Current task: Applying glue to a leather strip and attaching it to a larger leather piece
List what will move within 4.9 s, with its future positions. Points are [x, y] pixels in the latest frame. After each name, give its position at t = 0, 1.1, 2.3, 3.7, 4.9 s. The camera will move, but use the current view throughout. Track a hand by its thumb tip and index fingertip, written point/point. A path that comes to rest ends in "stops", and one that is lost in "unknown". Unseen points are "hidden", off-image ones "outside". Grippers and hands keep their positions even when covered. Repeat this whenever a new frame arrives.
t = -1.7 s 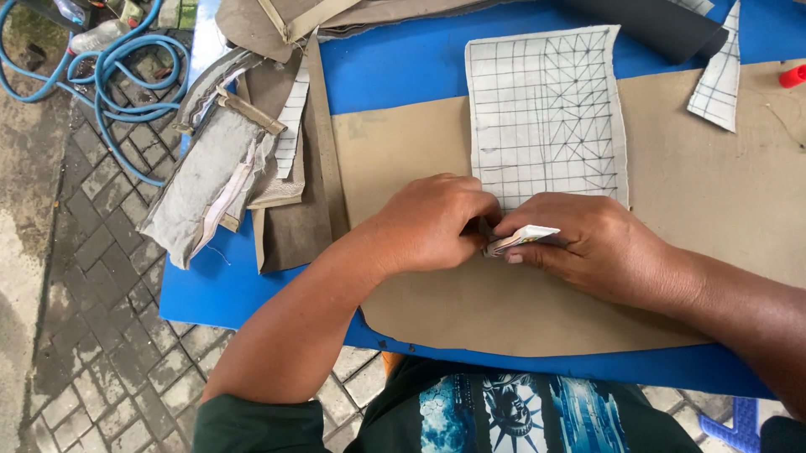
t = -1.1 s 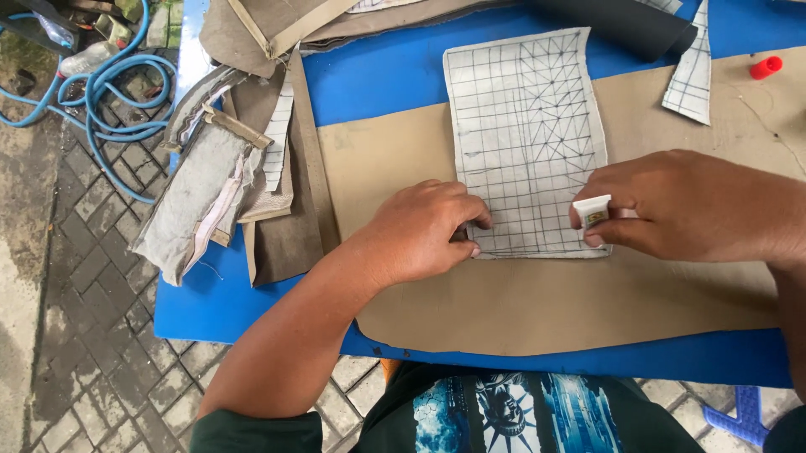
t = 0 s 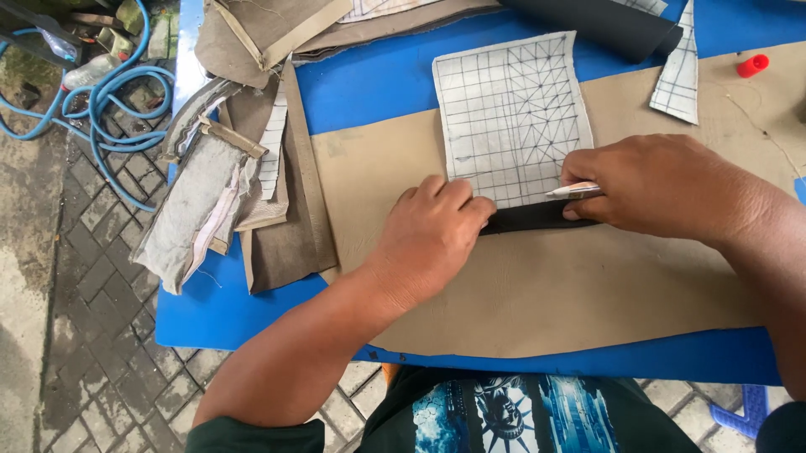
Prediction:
white glue tube: [574, 191] [530, 183] [568, 184] [499, 208] [569, 176]
left hand: [472, 211]/[482, 213] [519, 283]/[528, 226] [480, 210]/[499, 202] [556, 337]/[535, 246] [498, 198]/[506, 203]
right hand: [570, 212]/[569, 189] [522, 196]/[520, 178] [572, 183]/[564, 176] [488, 219]/[476, 204] [568, 193]/[563, 173]

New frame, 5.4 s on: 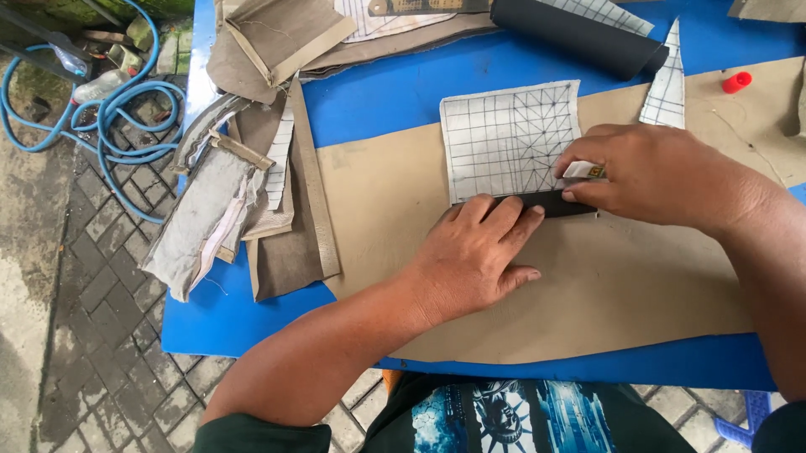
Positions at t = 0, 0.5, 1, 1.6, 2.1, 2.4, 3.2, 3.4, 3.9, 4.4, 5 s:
black leather sheet with grid backing: [516, 154] [504, 155] [503, 138] [516, 155] [522, 141] [522, 139] [525, 181] [510, 186] [506, 191] [525, 179] [526, 158]
white glue tube: [584, 171] [516, 161] [483, 171] [566, 186] [567, 157] [585, 171] [610, 134] [548, 161] [503, 174] [619, 157] [575, 162]
left hand: [536, 274]/[536, 210] [550, 311]/[530, 215] [543, 307]/[525, 221] [513, 239]/[531, 201] [496, 175]/[494, 169] [499, 199]/[493, 185] [547, 307]/[529, 213] [550, 310]/[528, 215] [551, 307]/[518, 219] [538, 268]/[533, 205] [495, 179]/[504, 188]
right hand: [569, 191]/[561, 169] [507, 173]/[491, 142] [473, 183]/[465, 162] [564, 227]/[552, 188] [555, 172]/[555, 155] [567, 192]/[561, 161] [589, 149]/[575, 139] [541, 174]/[521, 146] [498, 181]/[486, 177] [614, 170]/[610, 156] [569, 172]/[574, 155]

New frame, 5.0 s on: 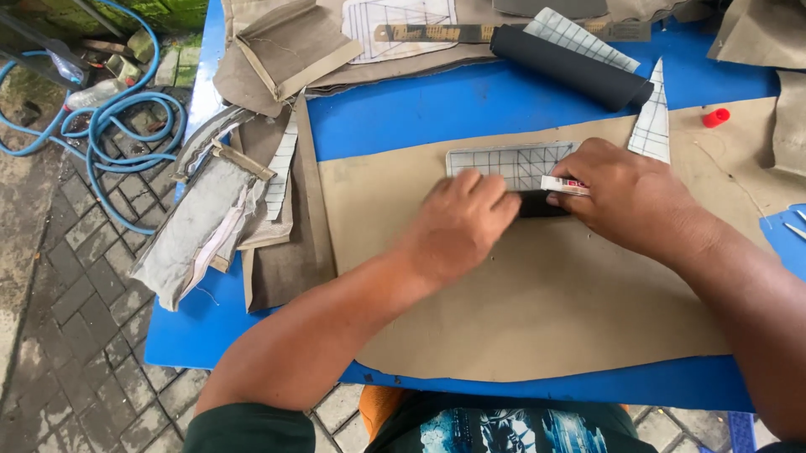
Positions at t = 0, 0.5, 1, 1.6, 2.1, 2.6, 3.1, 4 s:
black leather sheet with grid backing: [519, 180] [517, 190] [525, 212] [490, 220] [522, 209] [525, 196] stops
white glue tube: [564, 186] [564, 209] [573, 186] [473, 192] [601, 187] [570, 188] [553, 159] [600, 149]
left hand: [490, 198]/[498, 207] [496, 215]/[507, 210] [541, 336]/[521, 241] [541, 326]/[512, 242] [530, 297]/[532, 225] [498, 206]/[501, 219] [538, 290]/[511, 206] [535, 288]/[512, 202]
right hand: [558, 195]/[563, 180] [572, 214]/[553, 199] [569, 179]/[562, 174] [459, 210]/[460, 193] [599, 202]/[587, 185] [556, 201]/[555, 185] [542, 183]/[547, 151] [601, 172]/[588, 153]

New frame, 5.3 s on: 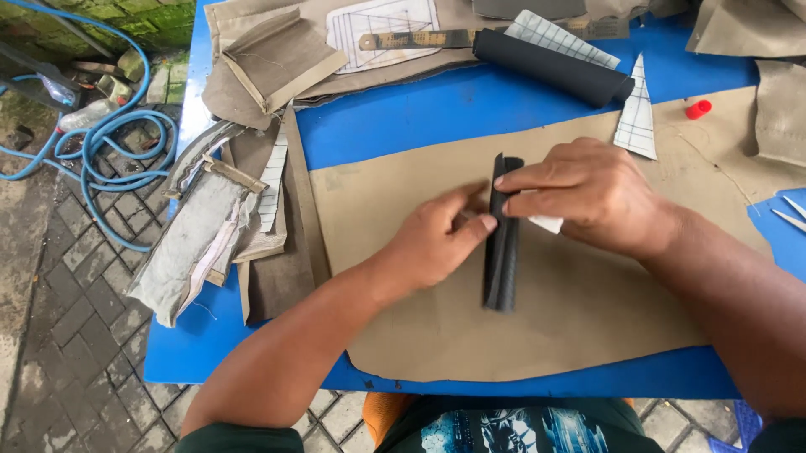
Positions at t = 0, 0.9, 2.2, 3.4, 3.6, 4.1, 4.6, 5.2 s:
black leather sheet with grid backing: [504, 234] [489, 236] [493, 243] [459, 191] [451, 187] [456, 188] [511, 236] [491, 178]
white glue tube: [545, 223] [538, 169] [542, 169] [523, 187] [518, 206] [541, 194] [559, 201] [558, 212]
left hand: [488, 218]/[489, 182] [499, 238]/[484, 159] [502, 253]/[498, 170] [468, 191]/[441, 135] [461, 184]/[430, 131] [468, 195]/[425, 129] [462, 189]/[455, 145] [465, 226]/[473, 247]
right hand: [519, 200]/[512, 205] [543, 164]/[527, 161] [544, 153]/[527, 161] [526, 174]/[507, 180] [516, 193]/[497, 203] [528, 182]/[519, 198] [541, 229]/[530, 217] [559, 214]/[519, 167]

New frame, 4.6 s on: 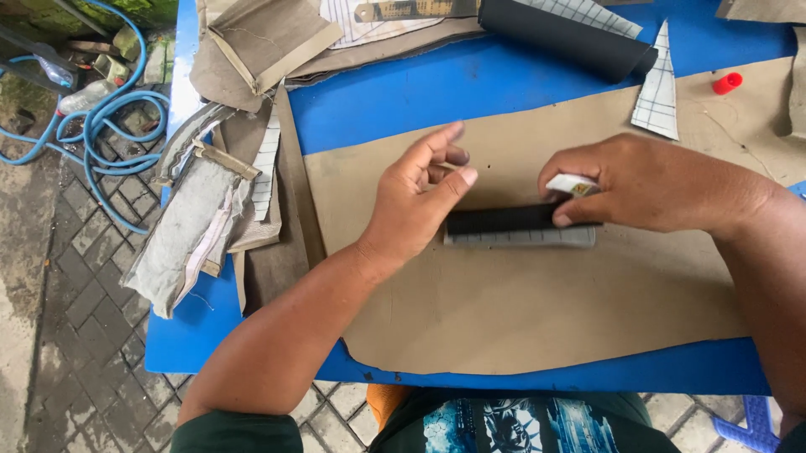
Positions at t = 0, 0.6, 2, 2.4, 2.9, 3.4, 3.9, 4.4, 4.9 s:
black leather sheet with grid backing: [520, 224] [500, 163] [488, 201] [490, 200] [497, 197] [521, 170] [515, 171] stops
white glue tube: [573, 186] [572, 199] [541, 193] [568, 153] [559, 139] [583, 118] [526, 206] [495, 256] [527, 242]
left hand: [468, 175]/[460, 126] [471, 214]/[480, 237] [482, 202]/[474, 135] [471, 266]/[478, 175] [494, 244]/[511, 192] [500, 276]/[519, 231] [466, 266]/[498, 229] [476, 265]/[478, 243] [472, 288]/[494, 213]
right hand: [553, 217]/[541, 204] [573, 201]/[530, 150] [518, 230]/[521, 166] [532, 193]/[551, 130] [537, 166]/[532, 119] [566, 124]/[574, 99] [525, 233]/[531, 214] [483, 278]/[476, 266] [516, 258]/[517, 256]

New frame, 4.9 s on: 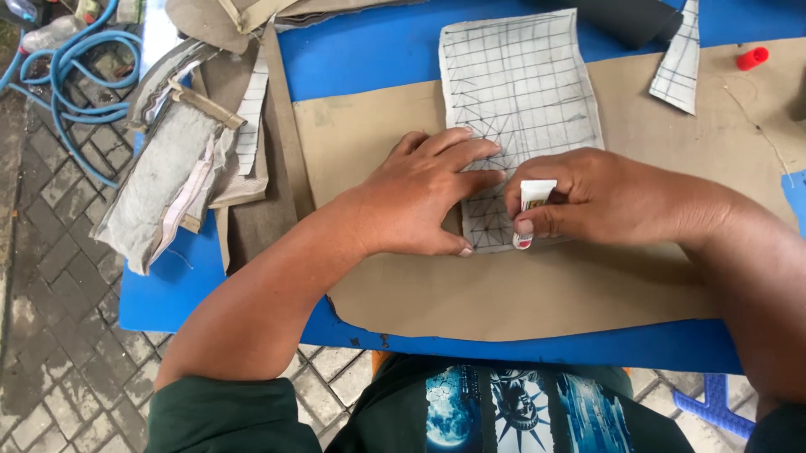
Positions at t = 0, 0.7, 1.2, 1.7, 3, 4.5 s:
black leather sheet with grid backing: [523, 130] [533, 131] [521, 117] [521, 114] [524, 110] [524, 102]
white glue tube: [530, 210] [617, 170] [573, 197] [577, 177] [510, 165] [582, 147]
left hand: [468, 255]/[497, 178] [504, 281]/[501, 222] [463, 216]/[462, 218] [454, 187]/[469, 197] [546, 315]/[532, 205] [464, 166]/[484, 169]
right hand: [517, 226]/[517, 224] [597, 186]/[613, 203] [572, 222]/[553, 215] [569, 199]/[572, 185] [508, 166]/[495, 159] [577, 173]/[576, 141]

